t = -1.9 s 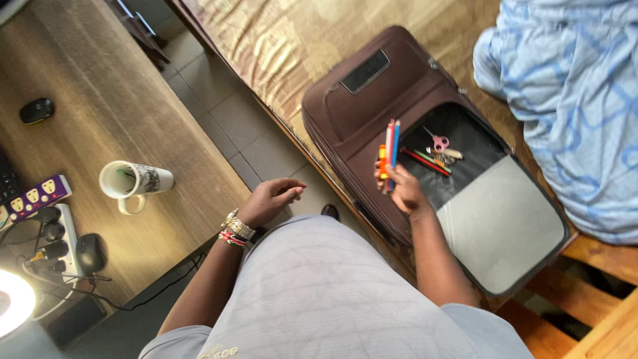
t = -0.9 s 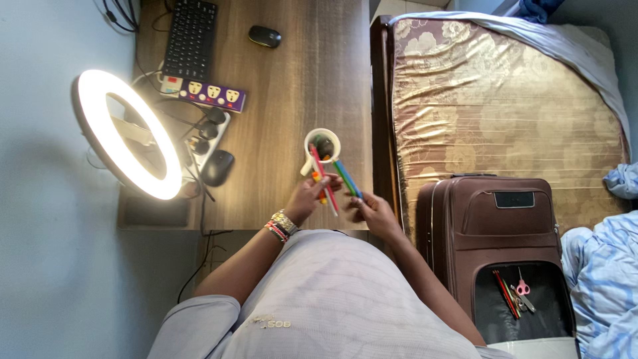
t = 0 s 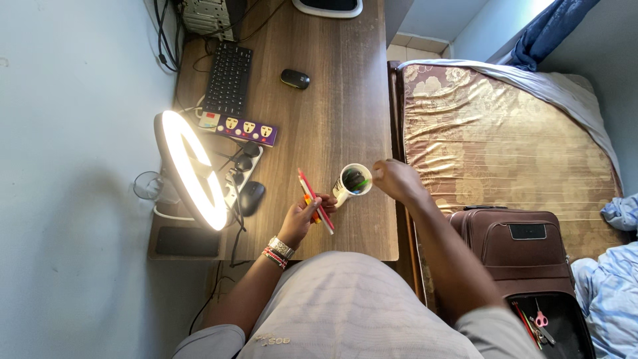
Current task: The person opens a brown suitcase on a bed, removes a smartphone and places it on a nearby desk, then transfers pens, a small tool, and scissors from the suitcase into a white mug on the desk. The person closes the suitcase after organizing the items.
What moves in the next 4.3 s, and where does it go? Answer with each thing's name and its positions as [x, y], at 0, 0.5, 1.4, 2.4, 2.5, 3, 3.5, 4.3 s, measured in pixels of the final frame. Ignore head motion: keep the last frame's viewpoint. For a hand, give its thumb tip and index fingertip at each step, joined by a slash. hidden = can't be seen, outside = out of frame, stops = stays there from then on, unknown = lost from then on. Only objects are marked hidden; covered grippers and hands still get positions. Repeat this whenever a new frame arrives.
pinkish-red pencil: [316, 200] [343, 191] [377, 158] [369, 180] stops
white pencil: [315, 203] [338, 196] [311, 200] [325, 198] [333, 199] [396, 180] [369, 179] hidden
orange and yellow pen: [311, 207] [335, 199] [306, 203] [321, 203] [320, 203] [318, 204] [319, 214] [355, 193]
left hand: [318, 198]/[329, 197] [341, 190]/[351, 189] [312, 193]/[320, 189] [328, 194]/[337, 193] [329, 195]/[337, 194] [329, 202]/[334, 208] [323, 198]/[336, 201] [332, 196]/[341, 193]
right hand: [377, 178]/[376, 173] [369, 217]/[359, 217] [407, 171]/[405, 168] [345, 222]/[342, 224] [357, 217]/[353, 219] [428, 175]/[425, 174] [381, 177]/[381, 174] [374, 190]/[370, 191]

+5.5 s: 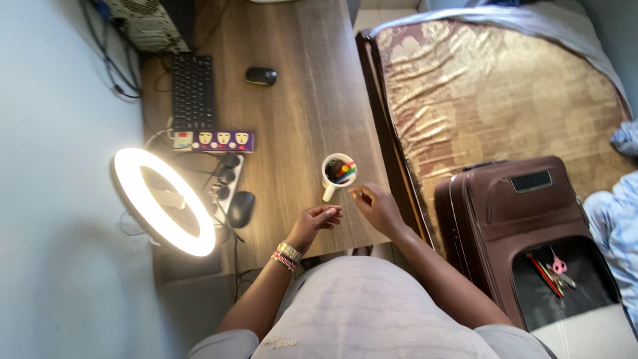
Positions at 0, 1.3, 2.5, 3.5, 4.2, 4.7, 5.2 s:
bright red pencil: [543, 274] [618, 300] outside [385, 230] [347, 174] [336, 180] [336, 180]
black pencil: hidden [567, 288] [535, 265] [381, 218] [382, 161] [329, 193] [351, 166]
light green pen: [549, 276] hidden [565, 291] [360, 245] [305, 231] [300, 219] [296, 218]
dark striped pencil: hidden hidden [522, 266] [353, 220] [298, 213] [296, 203] [291, 203]
left hand: [331, 209]/[339, 209] [537, 281]/[533, 291] [531, 265]/[531, 256] [371, 213]/[376, 210] [302, 195]/[312, 192] [311, 190]/[317, 188] [303, 186]/[309, 183]
right hand: [355, 197]/[354, 191] [558, 304]/[571, 292] [525, 269]/[507, 269] [380, 229]/[372, 229] [377, 169]/[376, 166] [332, 198]/[334, 192] [371, 167]/[366, 167]

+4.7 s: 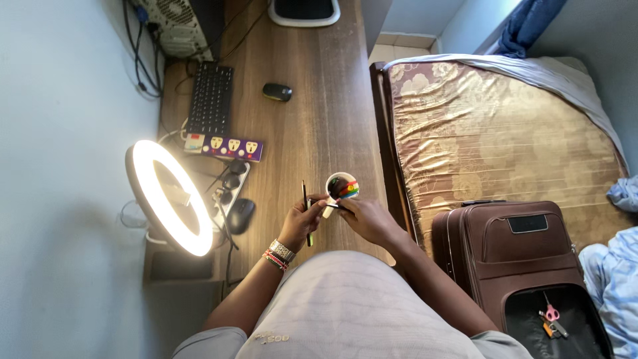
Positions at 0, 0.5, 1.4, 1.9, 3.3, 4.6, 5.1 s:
black pencil: [338, 206] [362, 184] [349, 185] [349, 185] [349, 185] [347, 187] hidden
light green pen: [309, 227] [305, 228] [331, 212] [351, 193] [346, 197] hidden hidden
dark striped pencil: [306, 212] [301, 213] [321, 203] [307, 218] [343, 209] [344, 193] hidden
left hand: [322, 202]/[327, 201] [314, 198]/[320, 195] [325, 188]/[334, 189] [314, 202]/[325, 200] [339, 218]/[346, 221] [334, 204]/[335, 190] [332, 215]/[334, 198]
right hand: [340, 212]/[342, 207] [379, 187]/[375, 187] [338, 219]/[334, 218] [379, 192]/[375, 193] [352, 208]/[347, 204] [352, 177]/[353, 173] [346, 184]/[342, 178]

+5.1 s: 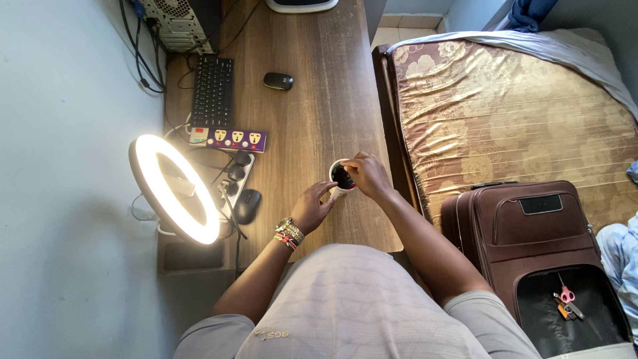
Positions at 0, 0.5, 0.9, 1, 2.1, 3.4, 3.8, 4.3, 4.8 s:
metal nail clipper: [575, 311] [575, 311] [575, 311] [575, 311] [575, 311] [558, 301] [571, 301] [593, 300] [545, 284]
keys with orange tag: [562, 310] [562, 310] [562, 310] [562, 310] [562, 310] [550, 299] [553, 300] [586, 297] [533, 284]
left hand: [335, 199]/[336, 182] [335, 198]/[336, 184] [337, 201]/[339, 195] [336, 200]/[337, 196] [553, 314]/[539, 311] [580, 321]/[565, 315] [589, 317]/[571, 310] [590, 310]/[572, 302] [538, 285]/[534, 279]
right hand: [348, 167]/[344, 161] [341, 168]/[350, 146] [348, 170]/[356, 154] [355, 176]/[361, 160] [544, 306]/[538, 304] [552, 306]/[558, 297] [563, 305]/[563, 296] [601, 305]/[591, 290] [552, 284]/[537, 276]

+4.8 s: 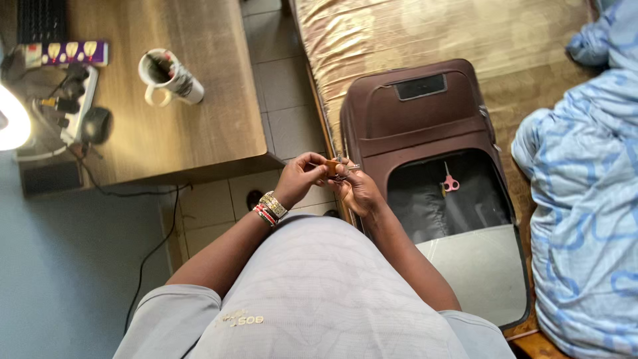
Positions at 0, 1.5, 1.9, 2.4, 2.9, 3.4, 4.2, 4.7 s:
metal nail clipper: [345, 168] [187, 86] [168, 79] hidden hidden hidden hidden hidden
keys with orange tag: [334, 169] [120, 104] [113, 97] [137, 87] [164, 86] [171, 88] [158, 63] [143, 68]
left hand: [326, 166]/[328, 163] [119, 105]/[126, 104] [112, 99]/[120, 98] [125, 87]/[133, 87] [140, 84]/[140, 73] [122, 55]/[128, 53] [154, 86]/[159, 80] [157, 85]/[162, 87]
right hand: [341, 164]/[336, 160] [180, 86]/[189, 82] [160, 88]/[165, 83] [169, 110]/[167, 113] [174, 92]/[173, 89] [182, 92]/[180, 86] [167, 72]/[167, 68] [160, 75]/[162, 69]

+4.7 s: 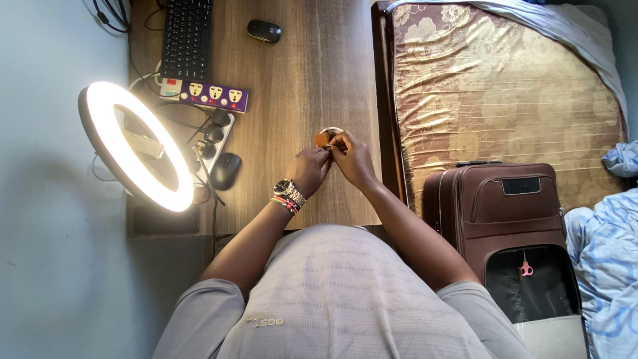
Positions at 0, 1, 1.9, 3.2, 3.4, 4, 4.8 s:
pink-handled scissors: [526, 267] [526, 267] [526, 267] [524, 283] [534, 286] [482, 255] [468, 261]
left hand: [331, 159]/[328, 159] [327, 158]/[323, 159] [631, 344]/[589, 334] [509, 288]/[492, 289] [509, 284]/[499, 278] [477, 259]/[472, 254] [463, 265]/[456, 262]
right hand: [331, 148]/[334, 141] [367, 208]/[367, 207] [478, 252]/[476, 251] [512, 284]/[519, 277] [519, 288]/[527, 281] [530, 262]/[524, 260] [488, 214]/[482, 205]

